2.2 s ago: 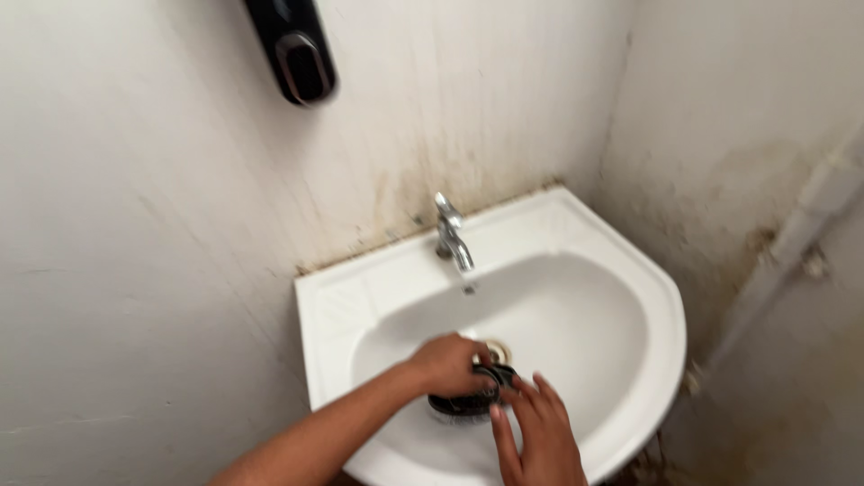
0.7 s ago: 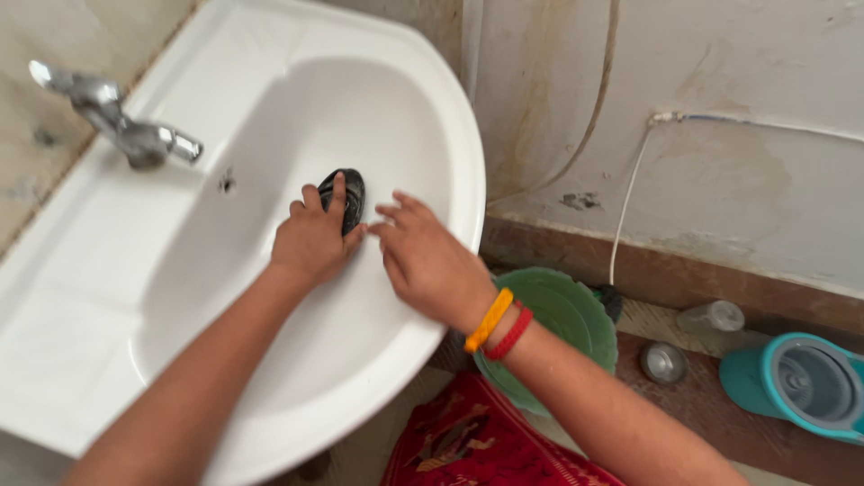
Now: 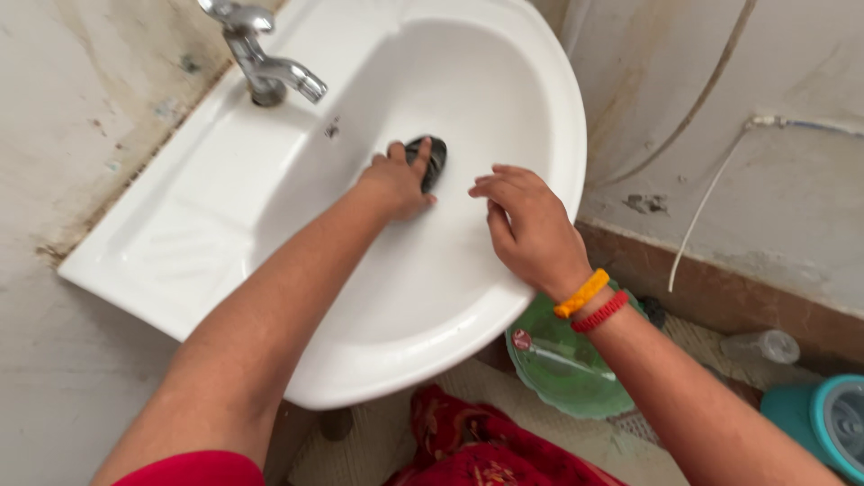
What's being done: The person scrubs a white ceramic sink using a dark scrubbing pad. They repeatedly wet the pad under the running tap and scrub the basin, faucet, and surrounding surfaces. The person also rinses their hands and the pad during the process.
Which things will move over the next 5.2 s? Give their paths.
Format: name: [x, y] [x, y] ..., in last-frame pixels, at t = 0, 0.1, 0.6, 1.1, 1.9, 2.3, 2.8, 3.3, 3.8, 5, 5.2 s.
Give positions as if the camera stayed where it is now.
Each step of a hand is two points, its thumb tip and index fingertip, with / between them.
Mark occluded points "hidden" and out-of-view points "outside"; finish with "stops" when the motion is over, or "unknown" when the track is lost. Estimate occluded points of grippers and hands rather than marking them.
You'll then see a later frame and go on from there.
black oval scrub brush: [419, 167] [427, 187] [417, 180] [369, 286] [167, 251] [153, 248] [132, 239] [184, 244] [187, 270] [174, 249] [283, 303]
left hand: [433, 205]/[426, 142] [438, 224]/[436, 159] [427, 217]/[428, 151] [379, 316]/[373, 265] [230, 265]/[166, 232] [222, 265]/[151, 232] [193, 252]/[127, 242] [244, 258]/[177, 252] [247, 277]/[177, 264] [246, 261]/[176, 248] [342, 318]/[282, 300]
right hand: [496, 207]/[478, 193] [497, 207]/[478, 196] [503, 214]/[485, 205] [484, 218]/[468, 211] [498, 215]/[484, 207] [497, 219]/[482, 211] [488, 208]/[473, 202] [497, 216]/[482, 210] [496, 218]/[480, 210] [496, 216]/[490, 210] [499, 217]/[492, 211]

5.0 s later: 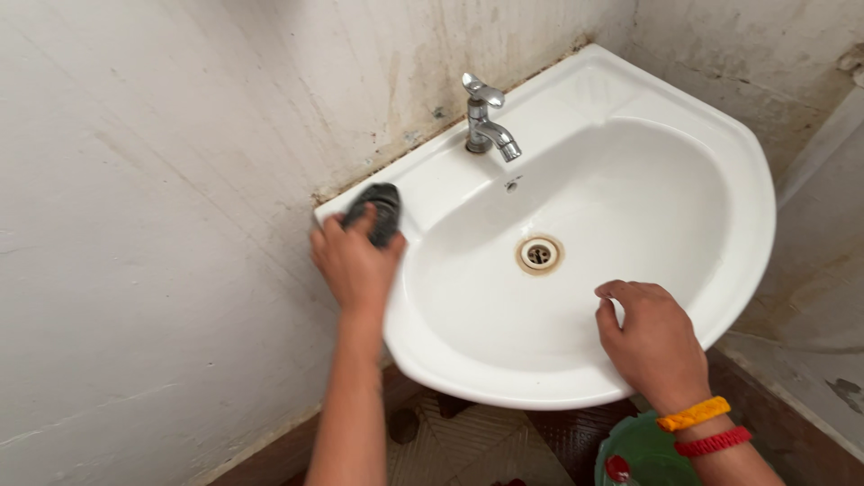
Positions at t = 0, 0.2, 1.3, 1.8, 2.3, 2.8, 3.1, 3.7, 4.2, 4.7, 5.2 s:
black oval scrub brush: [371, 219] [413, 284] [404, 260] [407, 262] [408, 260] [407, 276] [361, 212] [377, 232] [381, 230] [379, 213] [376, 210]
left hand: [405, 245]/[372, 218] [444, 316]/[413, 282] [432, 291]/[403, 261] [435, 296]/[405, 266] [432, 293]/[407, 260] [429, 306]/[400, 273] [389, 234]/[359, 211] [402, 262]/[373, 234] [407, 262]/[379, 234] [406, 240]/[376, 218] [407, 229]/[375, 212]
right hand: [605, 303]/[604, 296] [607, 304]/[605, 297] [616, 307]/[613, 297] [618, 311]/[616, 302] [626, 308]/[619, 302] [607, 299]/[602, 289] [600, 303]/[596, 295] [602, 302]/[597, 295] [609, 307]/[603, 300] stops

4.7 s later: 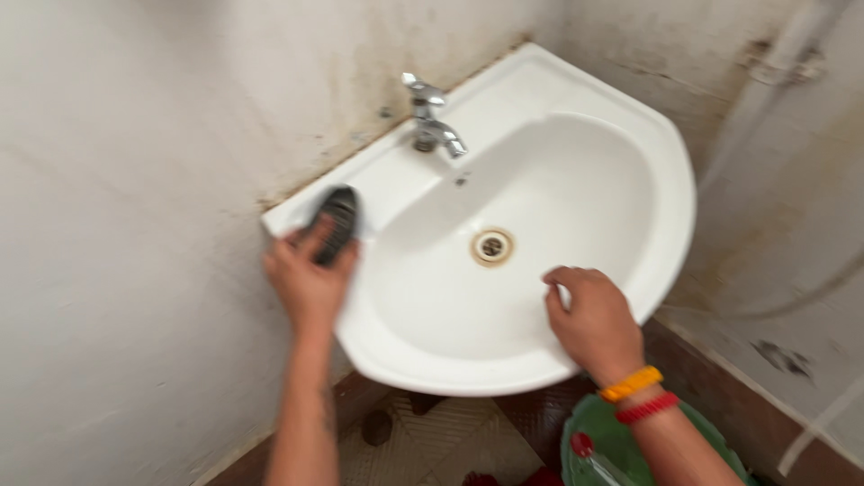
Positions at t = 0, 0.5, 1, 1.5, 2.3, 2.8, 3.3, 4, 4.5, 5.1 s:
black oval scrub brush: [328, 227] [324, 223] [326, 229] [322, 223] [365, 269] [365, 261] [355, 265] [327, 265] [334, 277] [336, 278]
left hand: [357, 250]/[325, 232] [356, 240]/[323, 226] [354, 250]/[326, 227] [347, 241]/[320, 219] [386, 298]/[358, 273] [386, 297]/[361, 268] [380, 300]/[354, 274] [354, 287]/[327, 263] [366, 301]/[336, 282] [365, 303]/[336, 282]

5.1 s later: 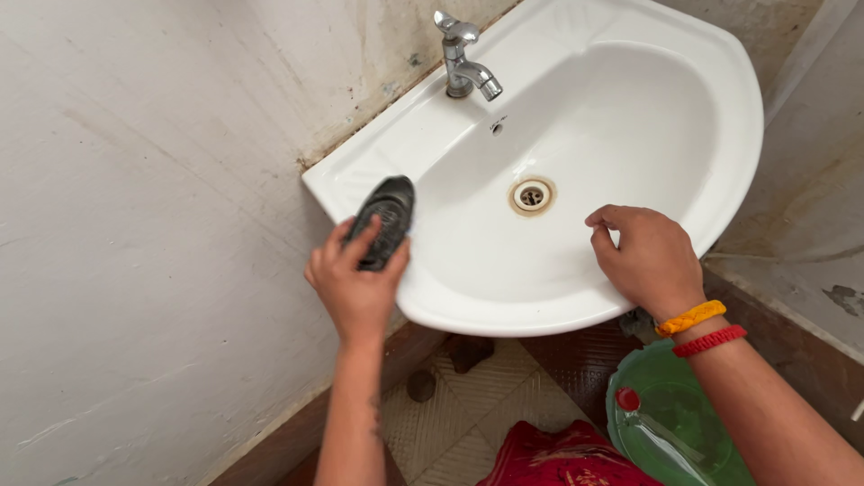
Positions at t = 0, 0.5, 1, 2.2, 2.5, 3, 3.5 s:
black oval scrub brush: [381, 224] [372, 202] [392, 221] [379, 213] [465, 257] [468, 268] [463, 270]
left hand: [411, 249]/[381, 228] [401, 222]/[370, 203] [425, 249]/[394, 226] [409, 235]/[379, 211] [488, 290]/[468, 256] [487, 297]/[462, 264] [482, 297]/[461, 260]
right hand: [603, 235]/[594, 225] [610, 231]/[602, 223] [605, 237]/[599, 228] [598, 229]/[591, 223] [594, 222]/[586, 215] [591, 217]/[587, 212] [598, 220]/[590, 212]

